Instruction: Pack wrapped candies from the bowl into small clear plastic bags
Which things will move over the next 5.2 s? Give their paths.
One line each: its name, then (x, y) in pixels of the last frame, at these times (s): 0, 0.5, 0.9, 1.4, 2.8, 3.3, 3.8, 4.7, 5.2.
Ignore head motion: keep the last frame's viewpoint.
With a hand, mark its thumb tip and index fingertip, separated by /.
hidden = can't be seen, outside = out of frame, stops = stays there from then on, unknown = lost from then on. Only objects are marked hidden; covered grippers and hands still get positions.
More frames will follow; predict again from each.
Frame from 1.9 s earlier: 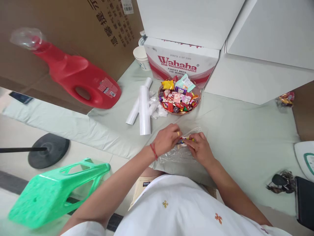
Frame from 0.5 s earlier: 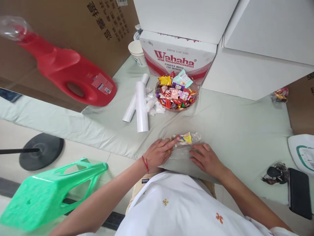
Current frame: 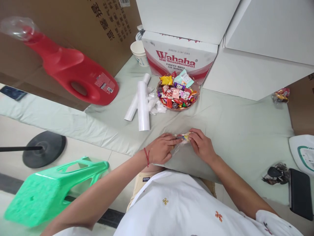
candy bundle in clear plastic: (184, 138) (179, 138) (181, 138) (174, 138) (186, 139) (181, 135) (184, 136) (181, 138) (268, 125)
left hand: (171, 152)/(176, 152) (170, 137)/(168, 142) (167, 135)/(167, 133) (167, 137)/(166, 138) (181, 146)/(188, 138) (182, 150)/(187, 138) (184, 143)/(186, 133) (183, 141)/(178, 150) (180, 152)/(180, 157)
right hand: (191, 139)/(187, 138) (189, 135)/(188, 136) (201, 134)/(198, 132) (184, 143)/(176, 141) (192, 138)/(194, 140) (188, 140)/(185, 132) (193, 140)/(185, 131) (184, 144)/(183, 141) (273, 124)/(278, 127)

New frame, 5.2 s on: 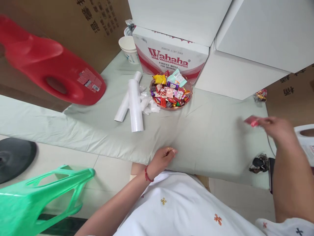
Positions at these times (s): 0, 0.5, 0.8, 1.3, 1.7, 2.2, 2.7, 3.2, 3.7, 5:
clear plastic bag: hidden hidden (144, 115) (167, 133) (170, 139) (176, 142) (176, 139) (178, 139) stops
left hand: (176, 150)/(176, 156) (147, 115)/(146, 112) (149, 112)/(147, 114) (168, 135)/(165, 135) (172, 139)/(167, 136) (174, 138)/(172, 138) (173, 140)/(169, 141) (178, 140)/(176, 142) (174, 138)/(172, 141) (170, 140)/(166, 143)

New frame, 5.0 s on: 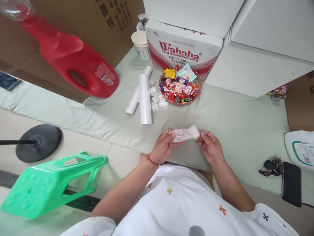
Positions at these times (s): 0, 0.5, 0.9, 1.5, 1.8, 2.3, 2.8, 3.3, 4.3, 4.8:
clear plastic bag: (186, 134) (182, 136) (186, 136) (184, 135) (184, 134) (181, 136) (174, 143) (173, 141) (190, 134) (184, 134)
left hand: (178, 133)/(173, 136) (177, 134)/(173, 137) (173, 133)/(171, 135) (169, 133)/(168, 134) (168, 132)/(168, 134) (169, 134)/(166, 137) (172, 137)/(171, 142) (171, 134)/(169, 138) (183, 136)/(179, 140) (177, 130)/(174, 136)
right hand: (201, 133)/(201, 137) (193, 139)/(192, 139) (204, 135)/(206, 135) (206, 134)/(207, 135) (199, 136)/(204, 129) (209, 130)/(209, 130) (183, 140)/(180, 141) (181, 144)/(177, 146) (204, 124)/(203, 126) (199, 129)/(193, 130)

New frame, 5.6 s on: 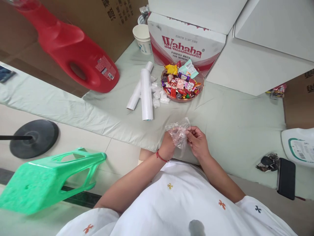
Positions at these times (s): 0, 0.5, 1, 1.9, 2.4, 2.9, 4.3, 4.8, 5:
clear plastic bag: (179, 134) (183, 131) (184, 135) (185, 130) (187, 131) (186, 135) (189, 137) (194, 139) (193, 139)
left hand: (186, 132)/(184, 133) (179, 126)/(174, 128) (168, 122)/(166, 127) (167, 121)/(164, 125) (166, 124)/(166, 125) (167, 119)/(166, 127) (179, 132)/(178, 129) (185, 136)/(180, 120) (186, 136)/(180, 120)
right hand: (186, 130)/(188, 131) (196, 126)/(195, 128) (203, 128)/(201, 130) (209, 123)/(206, 122) (206, 126)/(206, 130) (205, 135)/(204, 138) (204, 136)/(203, 140) (215, 127)/(211, 131) (203, 119)/(204, 122)

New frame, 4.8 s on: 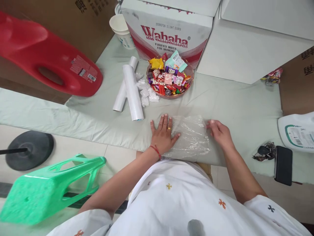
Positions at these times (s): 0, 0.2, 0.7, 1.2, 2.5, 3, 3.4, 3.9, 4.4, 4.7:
clear plastic bag: (188, 136) (187, 136) (185, 131) (183, 131) (179, 133) stops
pair of red-and-white wrapped candies: hidden hidden hidden hidden hidden hidden (170, 79) (175, 115) (177, 130) (178, 131)
left hand: (179, 134)/(172, 118) (180, 134)/(172, 118) (178, 129)/(168, 115) (176, 129)/(168, 115) (173, 129)/(168, 115) (173, 129)/(168, 115) (172, 129)/(168, 115) (169, 127)/(168, 116) stops
right hand: (209, 122)/(206, 126) (196, 115)/(197, 118) (204, 126)/(207, 123) (186, 149)/(180, 147) (168, 77)/(174, 76) (171, 72)/(177, 75) (167, 78)/(172, 78) (174, 117)/(175, 116) (184, 127)/(178, 122) (183, 132)/(179, 132)

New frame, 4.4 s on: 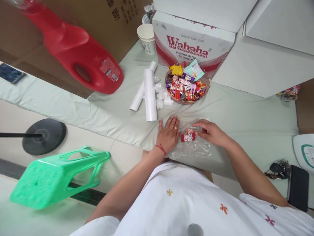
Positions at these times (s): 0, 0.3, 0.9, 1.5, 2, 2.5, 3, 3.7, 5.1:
red wrapped candy: hidden hidden hidden (200, 99) (194, 129) (191, 131) stops
left hand: (179, 130)/(180, 120) (180, 131)/(180, 119) (180, 131)/(180, 120) (180, 131)/(180, 120) (180, 131)/(180, 120) (180, 130)/(180, 120) (179, 127)/(177, 111) (168, 141)/(176, 141) (186, 138)/(189, 135)
right hand: (196, 133)/(190, 127) (194, 138)/(190, 137) (181, 90)/(181, 86) (200, 102)/(196, 102) (196, 128)/(192, 128) (201, 122)/(197, 119) (196, 123)/(191, 122) (205, 146)/(201, 143) (197, 150)/(191, 145)

